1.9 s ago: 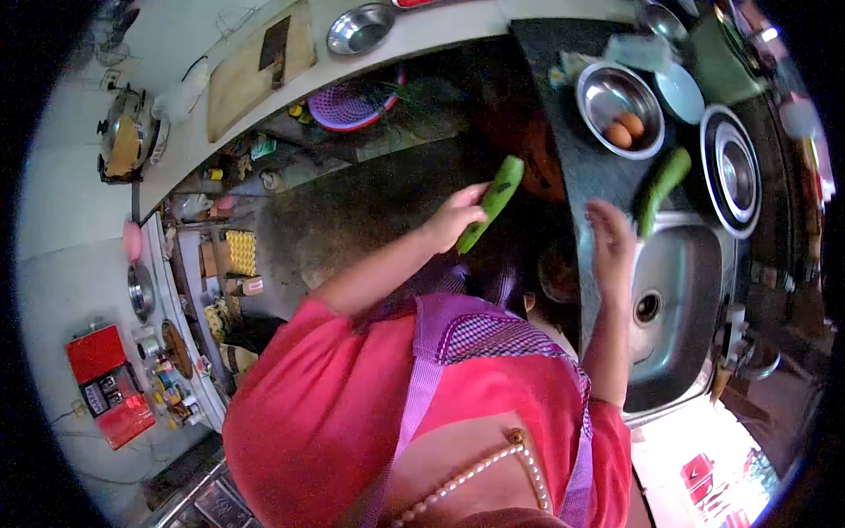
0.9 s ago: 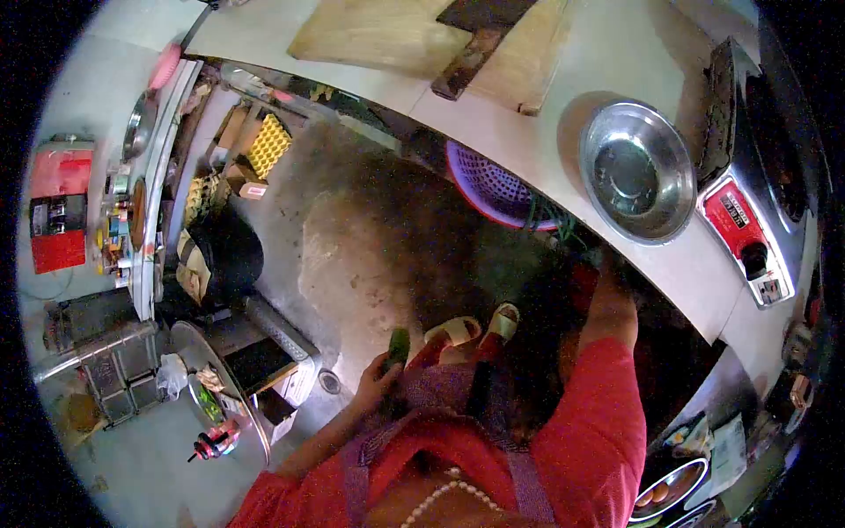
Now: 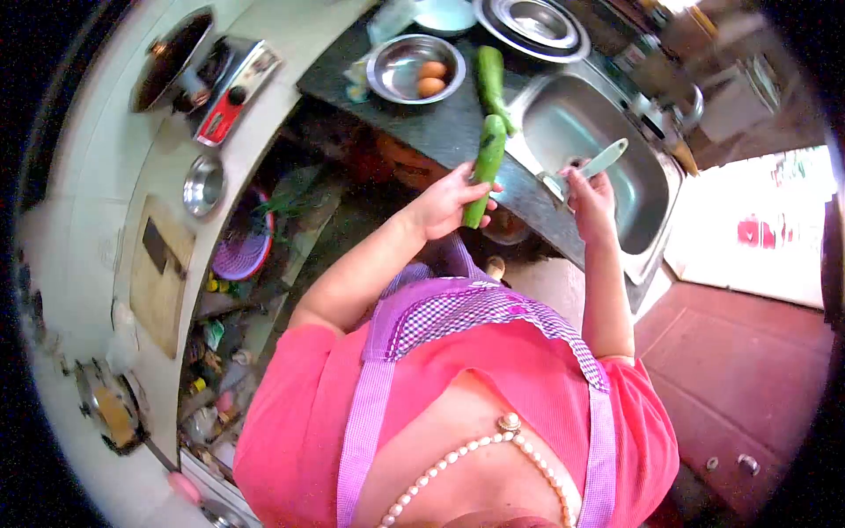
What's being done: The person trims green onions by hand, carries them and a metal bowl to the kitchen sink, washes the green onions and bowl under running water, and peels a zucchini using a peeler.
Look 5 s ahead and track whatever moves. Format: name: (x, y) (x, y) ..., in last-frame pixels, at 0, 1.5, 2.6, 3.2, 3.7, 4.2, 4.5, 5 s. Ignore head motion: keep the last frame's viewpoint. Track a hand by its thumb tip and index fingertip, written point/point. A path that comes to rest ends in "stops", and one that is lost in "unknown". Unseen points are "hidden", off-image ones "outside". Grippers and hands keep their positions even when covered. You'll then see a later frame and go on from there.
green zucchini: (486, 168) (602, 189) (604, 184) (613, 180) (629, 177) (646, 174) (607, 158) (596, 158)
pale green vegetable peeler: (589, 168) (639, 169) (654, 179) (651, 174) (659, 189) (667, 204) (709, 202) (753, 249)
left hand: (487, 187)/(493, 166) (597, 215)/(601, 195) (608, 208)/(607, 187) (606, 206)/(610, 181) (611, 193)/(616, 184) (625, 179)/(621, 173) (605, 181)/(602, 164) (596, 181)/(592, 166)
right hand: (571, 170)/(575, 163) (632, 169)/(631, 167) (639, 179)/(639, 175) (640, 170)/(641, 169) (643, 198)/(638, 197) (665, 195)/(664, 192) (711, 235)/(700, 232) (742, 320)/(725, 287)

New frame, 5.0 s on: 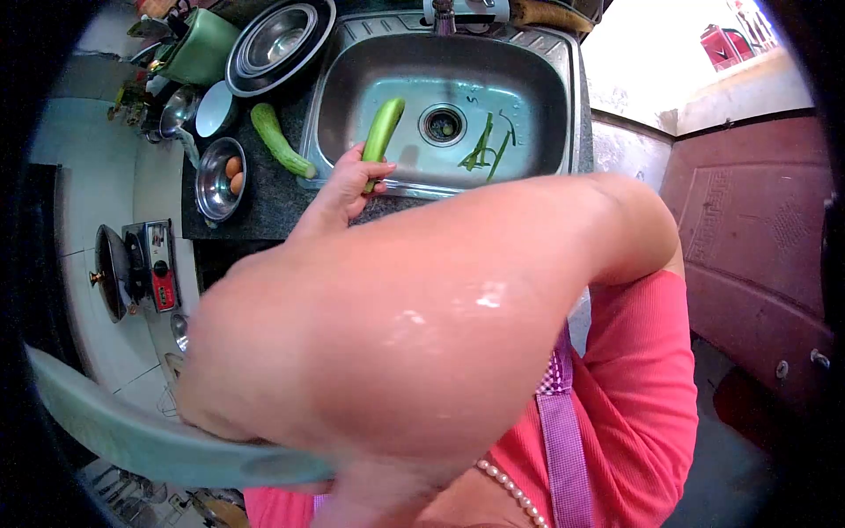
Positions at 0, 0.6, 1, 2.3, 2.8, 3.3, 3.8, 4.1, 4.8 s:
green zucchini: (379, 139) (370, 137) (376, 142) (428, 145) (444, 143) (442, 138) (437, 142) (446, 149) (433, 149)
pale green vegetable peeler: (185, 449) (218, 291) (646, 344) (496, 99) (518, 65) (484, 110) (492, 106) (507, 78) (518, 100)
left hand: (394, 167)/(387, 148) (386, 167)/(381, 148) (394, 163)/(389, 147) (444, 181)/(431, 140) (433, 196)/(430, 138) (447, 188)/(446, 140) (452, 180)/(447, 142) (452, 196)/(446, 149) (450, 179)/(444, 154)
right hand: (381, 525)/(353, 438) (381, 472)/(378, 381) (565, 462)/(548, 457) (479, 111)/(480, 106) (497, 72)/(505, 70) (465, 125)/(467, 114) (476, 120)/(476, 110) (492, 82)/(498, 77) (499, 106)/(503, 101)

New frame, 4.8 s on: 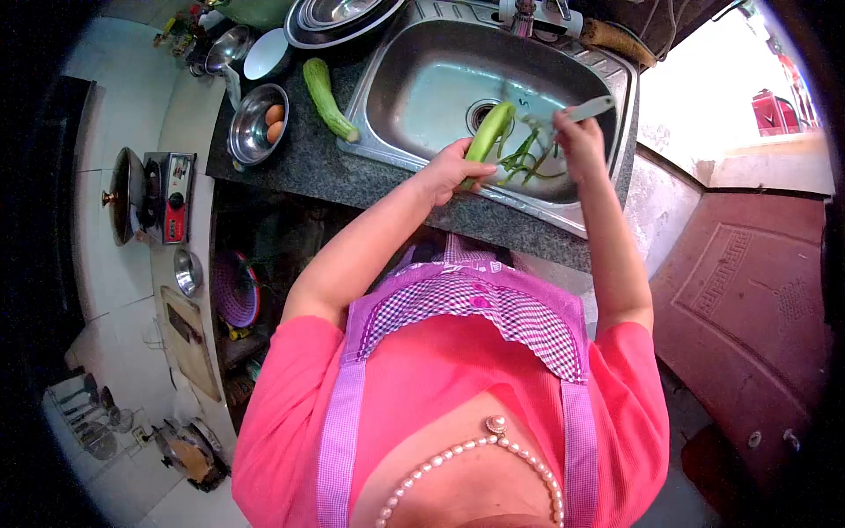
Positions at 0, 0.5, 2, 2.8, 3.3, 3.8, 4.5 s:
green zucchini: (483, 141) (498, 142) (502, 143) (507, 149) (503, 140) (501, 143) (497, 146)
pale green vegetable peeler: (574, 115) (593, 101) (541, 107) (563, 96) (542, 118) (558, 110) (542, 113)
left hand: (493, 174)/(492, 149) (498, 181)/(502, 154) (510, 164)/(515, 152) (510, 172)/(515, 161) (509, 169)/(512, 147) (510, 173)/(511, 152) (509, 166)/(510, 140)
right hand: (555, 116)/(559, 113) (570, 95)/(576, 95) (530, 117)/(531, 107) (551, 102)/(551, 100) (530, 128)/(529, 119) (545, 118)/(546, 111) (532, 117)/(534, 109)

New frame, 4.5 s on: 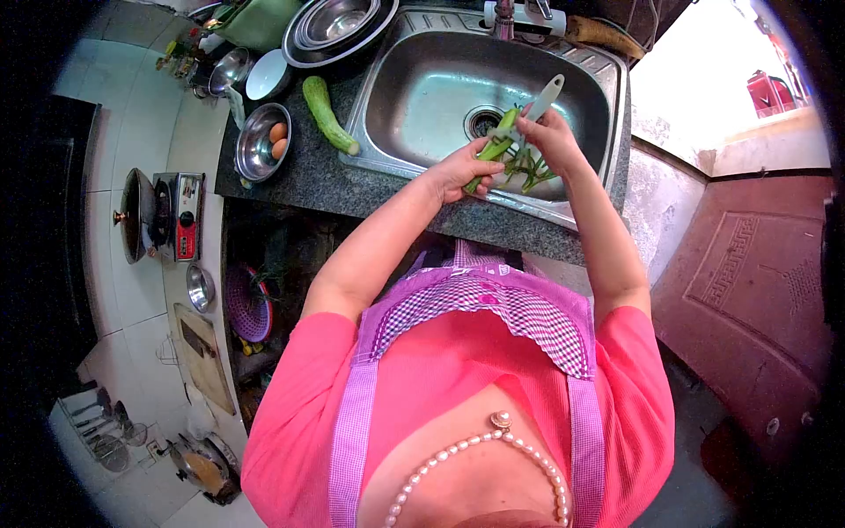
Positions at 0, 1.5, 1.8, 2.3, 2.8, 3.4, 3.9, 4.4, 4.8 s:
green zucchini: (491, 149) (493, 157) (506, 146) (483, 120) (480, 132) (484, 148) (503, 153) (496, 149) (495, 153)
pale green vegetable peeler: (532, 114) (574, 99) (541, 106) (594, 109) (569, 115) (570, 117) (535, 115) (546, 112) (586, 106)
left hand: (503, 167)/(504, 142) (496, 180)/(507, 161) (497, 145)/(515, 133) (487, 117)/(493, 111) (478, 126)/(487, 122) (479, 116)/(492, 127) (510, 175)/(521, 145) (505, 169)/(513, 141) (506, 174)/(509, 140)
right hand: (523, 118)/(524, 110) (556, 98)/(560, 97) (532, 107)/(530, 106) (577, 102)/(578, 102) (557, 113)/(559, 112) (553, 118)/(558, 115) (529, 123)/(525, 118) (537, 121)/(533, 113) (568, 102)/(570, 102)

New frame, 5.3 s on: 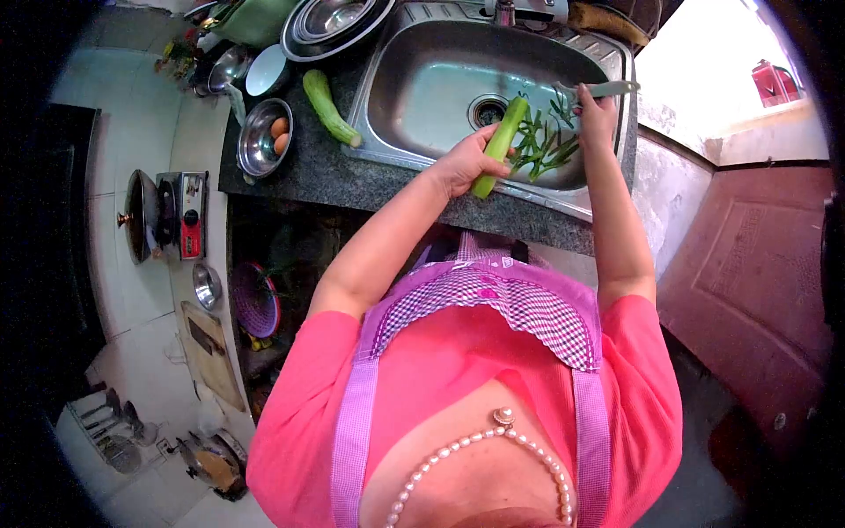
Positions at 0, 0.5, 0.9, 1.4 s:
pale green vegetable peeler: (595, 91) (583, 87) (574, 87) (581, 89)
left hand: (507, 172)/(513, 128) (507, 169)/(515, 137) (504, 164)/(514, 132) (513, 153)/(517, 138)
right hand: (573, 86)/(578, 85) (564, 91)/(573, 88) (556, 90)/(558, 88) (567, 84)/(567, 85)

